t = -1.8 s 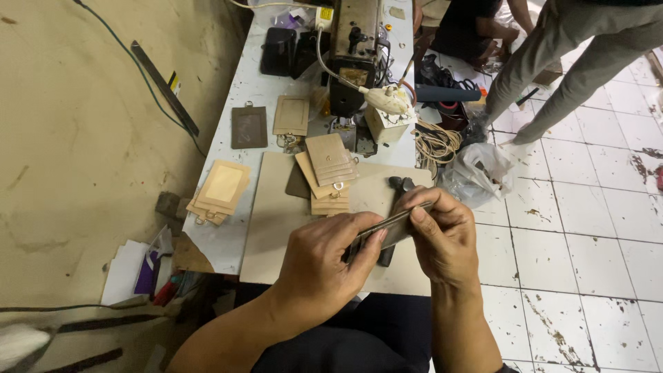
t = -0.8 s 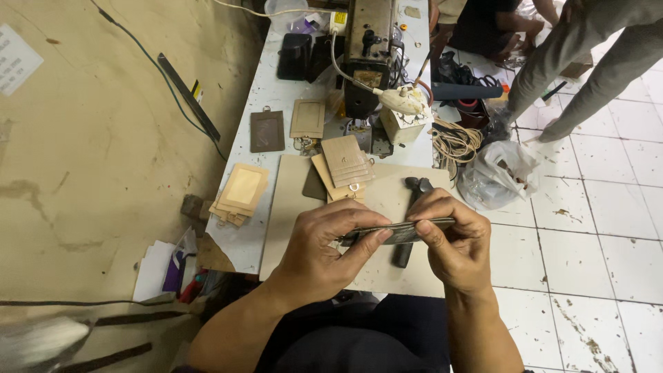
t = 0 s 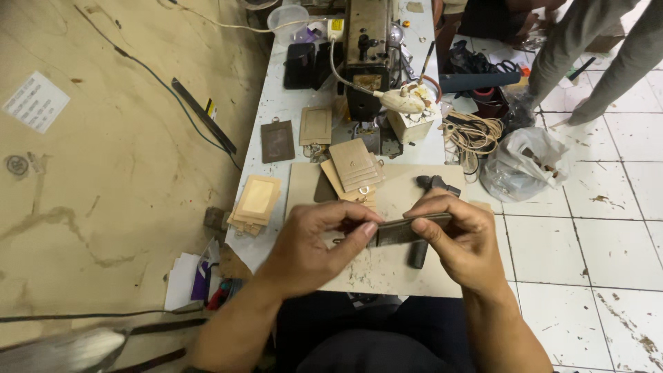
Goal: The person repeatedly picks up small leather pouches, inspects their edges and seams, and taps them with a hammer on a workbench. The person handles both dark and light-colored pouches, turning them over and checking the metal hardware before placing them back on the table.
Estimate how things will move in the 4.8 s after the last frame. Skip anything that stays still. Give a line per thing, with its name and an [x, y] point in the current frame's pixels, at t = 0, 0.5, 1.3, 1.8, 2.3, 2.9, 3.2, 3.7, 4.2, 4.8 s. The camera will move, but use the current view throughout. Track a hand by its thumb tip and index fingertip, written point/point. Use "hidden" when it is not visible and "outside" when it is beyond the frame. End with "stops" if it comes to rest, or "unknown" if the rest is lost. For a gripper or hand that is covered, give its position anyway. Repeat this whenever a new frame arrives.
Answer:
dark brown leather card pouch: [400, 230] [394, 239] [404, 224] [406, 219] [408, 222] [406, 222] [399, 217] [394, 223] [403, 238] [388, 218]
left hand: [372, 228]/[381, 222] [384, 228]/[383, 234] [377, 208]/[388, 204] [382, 210]/[393, 205] [393, 223]/[400, 193] [405, 200]/[411, 205] [396, 203]/[400, 202] [388, 202]/[392, 176] [397, 203]/[400, 200] [379, 178]/[383, 181]
right hand: [411, 220]/[409, 218] [404, 225]/[404, 223] [422, 203]/[420, 201] [416, 201]/[416, 200] [426, 197]/[423, 196] [416, 202]/[412, 201] [418, 191]/[410, 193] [406, 221]/[401, 211] [409, 227]/[403, 226] [416, 215]/[410, 221]

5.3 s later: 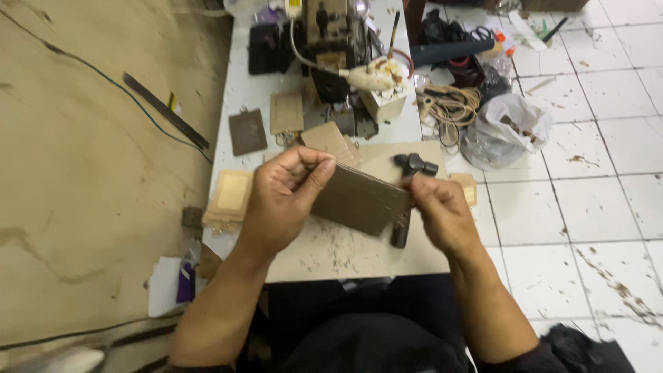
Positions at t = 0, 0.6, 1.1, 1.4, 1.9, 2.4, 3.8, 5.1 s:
dark brown leather card pouch: [357, 199] [373, 221] [396, 223] [399, 225] [399, 226] [400, 224] [405, 226] [408, 229]
black hammer: [406, 197] [435, 189] [450, 225] [453, 224] [435, 229] [430, 249] [478, 262] [424, 263]
left hand: [332, 164]/[335, 163] [396, 257]/[397, 255] [385, 229]/[384, 214] [395, 234]/[399, 215] [391, 241]/[400, 217] [389, 240]/[401, 216] [403, 226]/[405, 206] [405, 238]/[413, 223]
right hand: [413, 176]/[394, 189] [440, 190]/[444, 172] [459, 218]/[451, 221] [460, 221]/[451, 232] [429, 231]/[426, 219] [425, 253]/[422, 243] [476, 260]/[470, 266] [420, 267]/[416, 246]

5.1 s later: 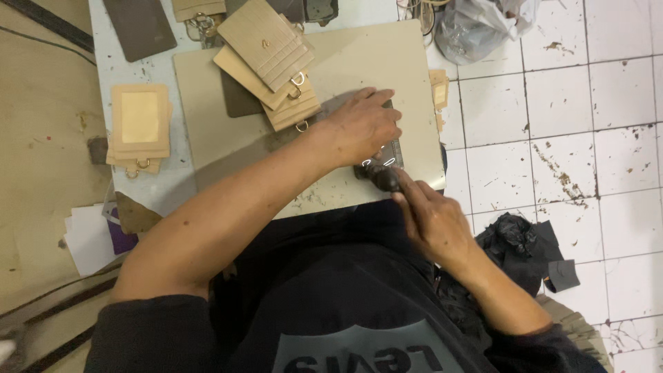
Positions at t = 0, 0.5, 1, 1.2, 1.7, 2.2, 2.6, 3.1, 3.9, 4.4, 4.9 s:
dark brown leather card pouch: [379, 145] [371, 149] [357, 154] [355, 154] [358, 153] [358, 153] [359, 151] [361, 150] [360, 146] [361, 146] [347, 163]
black hammer: [405, 200] [403, 201] [443, 171] [425, 162] [423, 178] [395, 189] [385, 204] [381, 203] [429, 164] [404, 128] [381, 107]
left hand: [376, 157]/[385, 138] [381, 154]/[385, 118] [356, 147]/[336, 130] [352, 165]/[358, 137] [347, 163]/[356, 138] [348, 160]/[355, 139] [348, 160]/[355, 139] [351, 159]/[359, 136] [373, 177]/[358, 130] [371, 173]/[356, 131] [365, 185]/[345, 136]
right hand: [395, 196]/[391, 170] [386, 194]/[385, 177] [442, 158]/[431, 167] [417, 153]/[411, 145] [416, 169]/[410, 177] [389, 183]/[386, 162] [381, 198]/[371, 175] [374, 200]/[371, 176] [422, 152]/[416, 152] [396, 118]/[395, 102] [377, 98]/[377, 78]

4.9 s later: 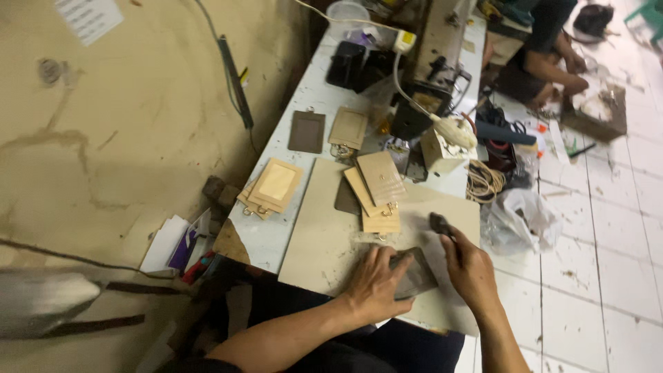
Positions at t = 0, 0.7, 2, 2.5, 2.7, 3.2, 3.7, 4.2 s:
dark brown leather card pouch: [408, 276] [311, 123] [314, 104] stops
black hammer: [454, 247] [459, 254] [475, 230] stops
beige leather card pouch: [381, 178] [381, 178] [381, 178] [389, 173] [420, 200] [439, 255] [444, 263] [451, 265]
left hand: [413, 301]/[411, 256] [332, 138]/[295, 105] [344, 212]/[341, 197] [346, 201]/[343, 186] [382, 199]/[383, 171] [415, 227]/[424, 208] [421, 235]/[434, 218] [434, 238]/[452, 219]
right hand: [443, 241]/[445, 228] [441, 241]/[461, 223] [404, 220]/[430, 199] [373, 188]/[407, 154] [390, 227]/[453, 184] [490, 264]/[491, 251] [494, 265]/[491, 261] [502, 259]/[499, 263]

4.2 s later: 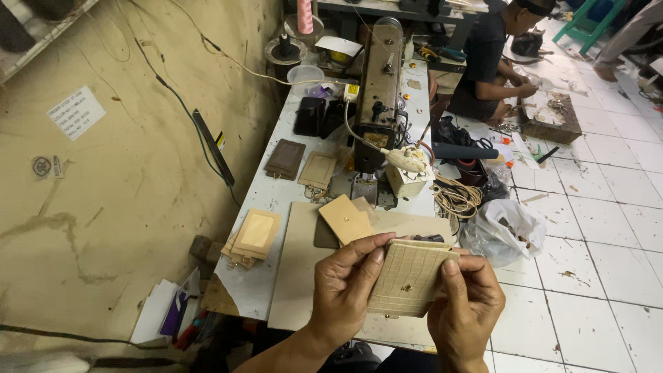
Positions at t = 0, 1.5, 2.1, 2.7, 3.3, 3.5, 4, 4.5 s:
beige leather card pouch: [408, 279] [403, 276] [397, 276] [397, 276] [394, 276] [394, 279] [414, 280] [418, 283]
left hand: [381, 255]/[394, 237] [385, 249]/[393, 235] [377, 244]/[383, 232] [379, 245]/[381, 232] [368, 249]/[366, 237] [367, 258]/[360, 244] [391, 268]/[393, 257] [409, 276]/[412, 263]
right hand: [452, 265]/[451, 270] [430, 271]/[441, 272] [435, 259]/[430, 244] [433, 256]/[431, 246] [436, 258]/[424, 255] [445, 264]/[429, 258] [450, 280]/[436, 268] [441, 278]/[432, 273]

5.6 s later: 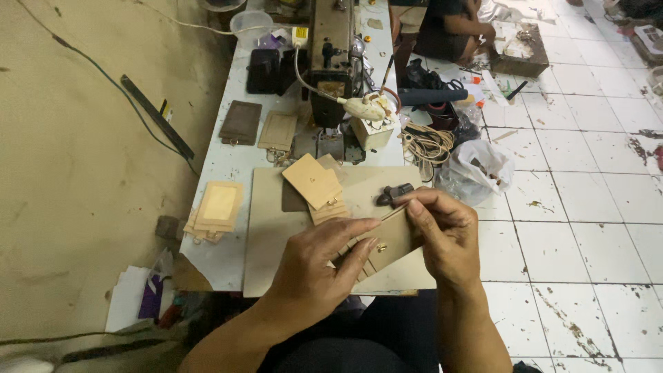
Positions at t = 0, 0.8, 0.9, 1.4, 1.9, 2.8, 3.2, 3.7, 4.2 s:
beige leather card pouch: [379, 245] [380, 235] [377, 233] [377, 227] [351, 216] [366, 233] [367, 226] [374, 229] [381, 236]
left hand: [374, 243]/[377, 223] [354, 232]/[355, 219] [354, 231]/[355, 220] [366, 228]/[371, 223] [320, 199]/[324, 198] [338, 209]/[344, 198] [333, 207]/[334, 202] [343, 213]/[346, 205] [363, 223]/[370, 215]
right hand: [411, 203]/[398, 202] [424, 192]/[415, 195] [424, 193]/[415, 197] [410, 212]/[402, 213] [361, 229]/[369, 214] [394, 237]/[390, 227] [396, 248]/[395, 233] [392, 241]/[387, 234] [386, 238]/[380, 234]

